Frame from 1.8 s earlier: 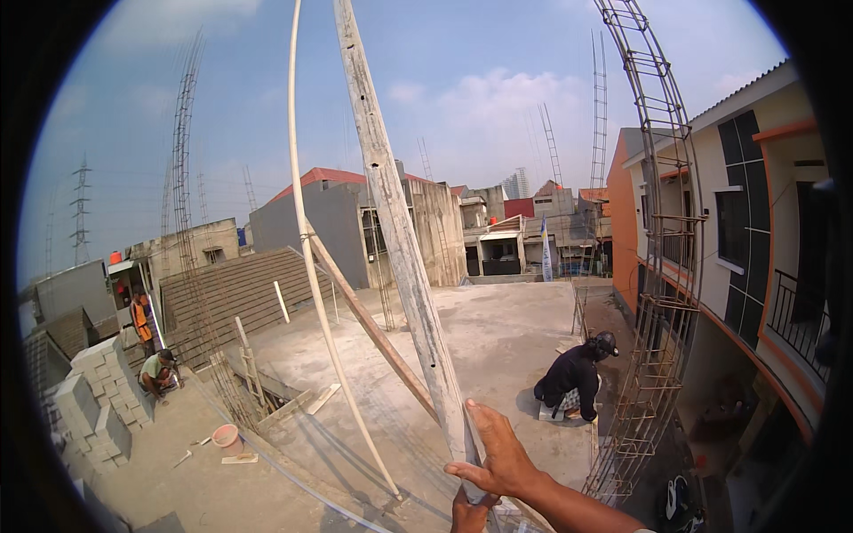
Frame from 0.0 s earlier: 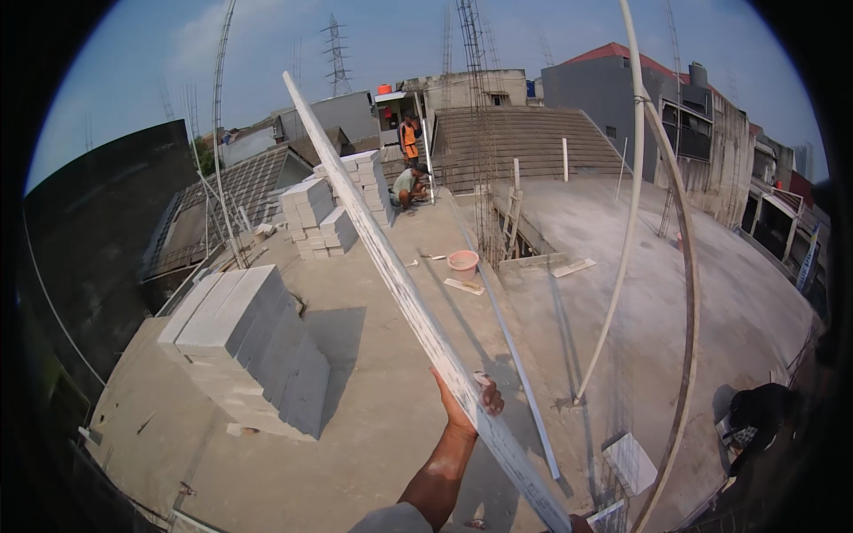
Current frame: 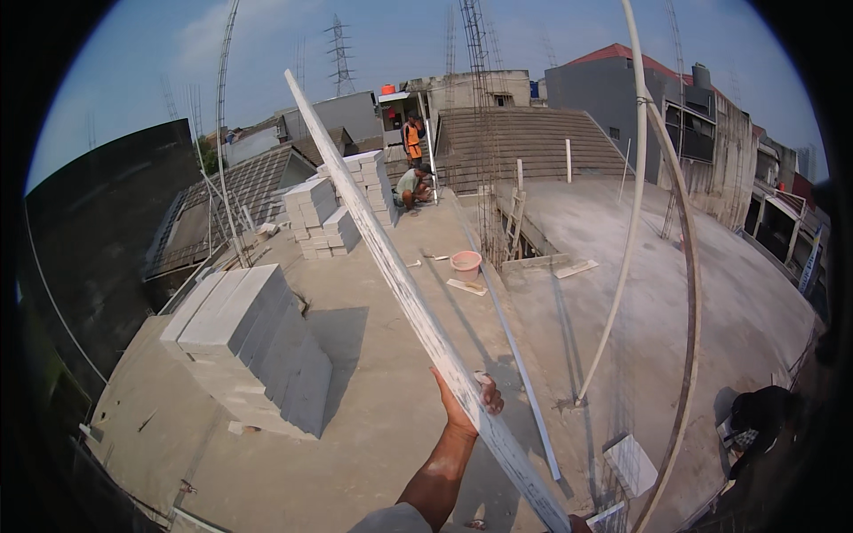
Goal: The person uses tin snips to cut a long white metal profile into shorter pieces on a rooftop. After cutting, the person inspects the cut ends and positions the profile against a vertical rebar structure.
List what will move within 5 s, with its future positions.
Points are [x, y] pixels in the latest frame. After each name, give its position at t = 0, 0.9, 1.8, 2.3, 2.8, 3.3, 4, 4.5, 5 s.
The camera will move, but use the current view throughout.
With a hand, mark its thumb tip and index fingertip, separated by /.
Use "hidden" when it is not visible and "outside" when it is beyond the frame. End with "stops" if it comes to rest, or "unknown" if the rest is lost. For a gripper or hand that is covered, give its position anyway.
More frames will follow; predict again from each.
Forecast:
long white metal profile: [416, 313] [427, 349] [443, 370] [445, 375] [460, 364] [457, 372] [408, 377] [403, 366] [401, 359]
left hand: [426, 371]/[485, 383] [459, 369]/[453, 374] [475, 395]/[465, 400] [467, 393]/[461, 398] [484, 431]/[491, 440] [531, 444]/[531, 449] [379, 367]/[415, 384] [363, 367]/[407, 386] [364, 358]/[400, 370]
right hand: outside/[574, 517] [545, 523]/[553, 486] outside outside/[563, 532] [518, 453]/[523, 446] [483, 417]/[488, 419] [461, 435]/[421, 449] [431, 420]/[391, 431] [410, 417]/[392, 425]

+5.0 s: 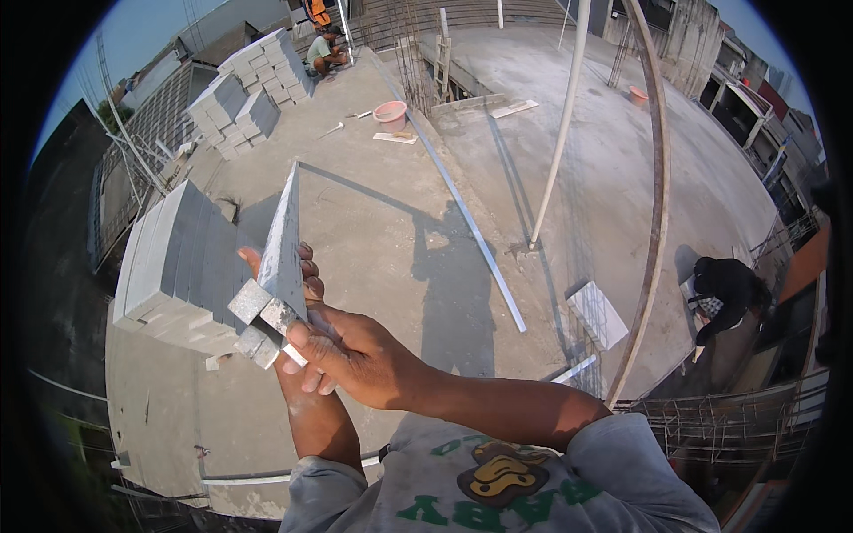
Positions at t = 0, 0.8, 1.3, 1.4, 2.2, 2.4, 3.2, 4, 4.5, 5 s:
long white metal profile: [281, 249] [270, 252] [275, 258] [274, 258] [286, 277] [310, 288] [379, 271] [374, 255] [379, 222] [335, 152]
left hand: [244, 262]/[295, 260] [235, 259]/[283, 240] [245, 284]/[284, 257] [247, 277]/[290, 258] [257, 288]/[303, 279] [283, 294]/[329, 291] [443, 338]/[456, 344] [401, 281]/[417, 294] [474, 342]/[473, 337] [501, 421]/[493, 398]
right hand: [294, 332]/[290, 339] [276, 337]/[274, 366] [287, 348]/[281, 373] [289, 354]/[282, 375] [309, 387]/[301, 398] [347, 394]/[349, 406] [433, 319]/[449, 323] [511, 430]/[533, 410] [562, 458]/[579, 449] [339, 204]/[355, 208]

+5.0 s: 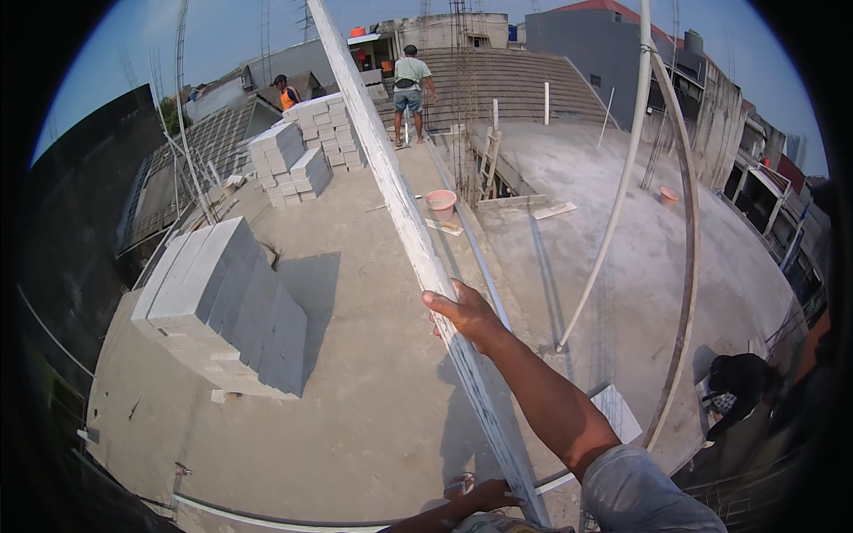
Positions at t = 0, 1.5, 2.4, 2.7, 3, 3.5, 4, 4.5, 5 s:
long white metal profile: [416, 243] [329, 264] [271, 218] [217, 229] [161, 237] [124, 288] [126, 269] [161, 242] [174, 238]
left hand: [523, 505]/[515, 486] [367, 320]/[364, 303] [256, 232]/[283, 228] [203, 240]/[228, 233] [167, 262]/[193, 261] [123, 290]/[144, 283] [115, 266]/[155, 248] [140, 232]/[162, 217] [153, 209]/[160, 206]
right hand: [427, 296]/[433, 301] [427, 431]/[416, 426] [319, 311]/[334, 312] [278, 321]/[304, 315] [250, 345]/[273, 331] [270, 379]/[273, 357] [269, 334]/[265, 316] [272, 304]/[257, 296] [265, 296]/[258, 292]

